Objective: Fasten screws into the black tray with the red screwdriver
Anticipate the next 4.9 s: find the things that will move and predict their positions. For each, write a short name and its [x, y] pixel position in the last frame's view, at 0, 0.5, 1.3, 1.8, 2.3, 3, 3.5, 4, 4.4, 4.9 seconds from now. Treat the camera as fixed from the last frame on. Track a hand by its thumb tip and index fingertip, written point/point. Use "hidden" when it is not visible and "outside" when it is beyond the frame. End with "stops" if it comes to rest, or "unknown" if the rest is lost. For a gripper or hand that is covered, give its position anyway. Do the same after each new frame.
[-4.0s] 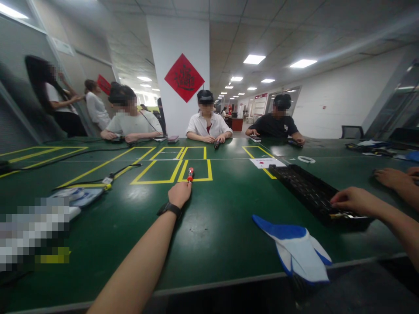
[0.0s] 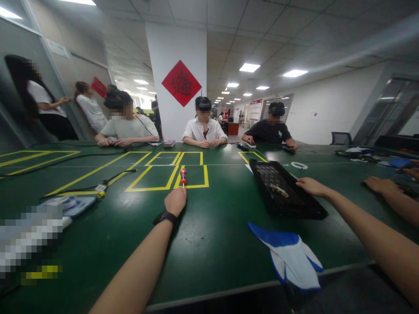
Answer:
red-handled screwdriver: [183, 179] [180, 174] [220, 162] [232, 188] stops
black tray: [283, 188] [213, 192] [211, 195] stops
small wooden brush with metal band: [279, 190] [279, 190] [279, 190] [279, 190] [207, 193] [205, 209] stops
left hand: [187, 188]/[184, 194] [184, 185]/[182, 191] [209, 183]/[208, 189] [191, 191]/[192, 182] stops
right hand: [297, 184]/[299, 189] [229, 184]/[229, 188] [219, 161]/[214, 171] [230, 187]/[235, 189] [207, 193]/[212, 194] [207, 207]/[204, 205] [209, 212]/[207, 210] stops

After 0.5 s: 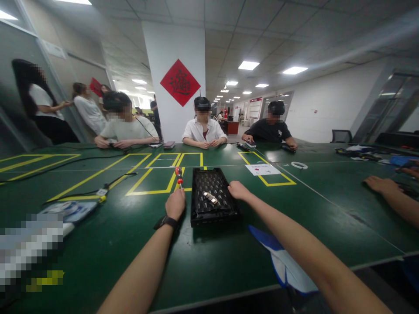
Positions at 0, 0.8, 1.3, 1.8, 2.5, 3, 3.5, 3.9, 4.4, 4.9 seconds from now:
red-handled screwdriver: [179, 179] [219, 168] [232, 192] stops
small wooden brush with metal band: [211, 197] [211, 197] [211, 197] [207, 197] [205, 215] stops
left hand: [184, 189]/[182, 195] [209, 187]/[208, 193] [191, 195]/[192, 185] [191, 194]/[192, 184] stops
right hand: [229, 187]/[229, 190] [218, 166]/[213, 175] [230, 189]/[235, 191] [207, 197]/[212, 197] [207, 212]/[204, 210] [209, 216]/[208, 214] stops

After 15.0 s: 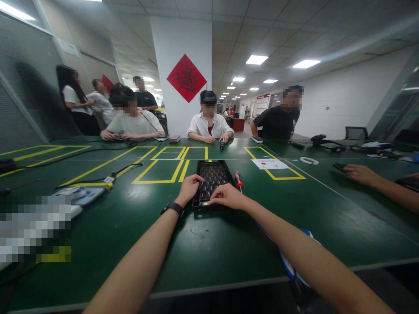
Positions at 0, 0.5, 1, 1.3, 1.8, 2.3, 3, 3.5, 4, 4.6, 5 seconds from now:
left hand: [197, 185]/[203, 182] [197, 185]/[203, 182] [197, 185]/[203, 182] [197, 185]/[203, 182] [197, 185]/[203, 182] [197, 185]/[203, 182] [197, 185]/[203, 182] [197, 180]/[201, 177] [202, 177]/[196, 188] stops

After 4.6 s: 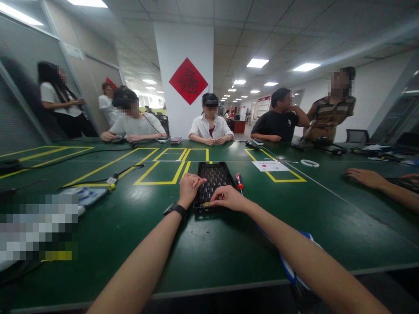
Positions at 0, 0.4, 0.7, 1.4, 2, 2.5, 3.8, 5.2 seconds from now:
left hand: [205, 180]/[198, 189] [205, 180]/[197, 189] [205, 180]/[197, 189] [196, 179]/[200, 178] [195, 180]/[200, 179] [196, 181]/[197, 180] [199, 181]/[198, 184] [198, 182]/[199, 183]
right hand: [212, 205]/[212, 203] [213, 204]/[212, 203] [213, 205]/[212, 203] [213, 205]/[212, 202] [213, 205]/[212, 203] [213, 205]/[212, 202] [213, 205]/[212, 203] [209, 188]/[209, 186]

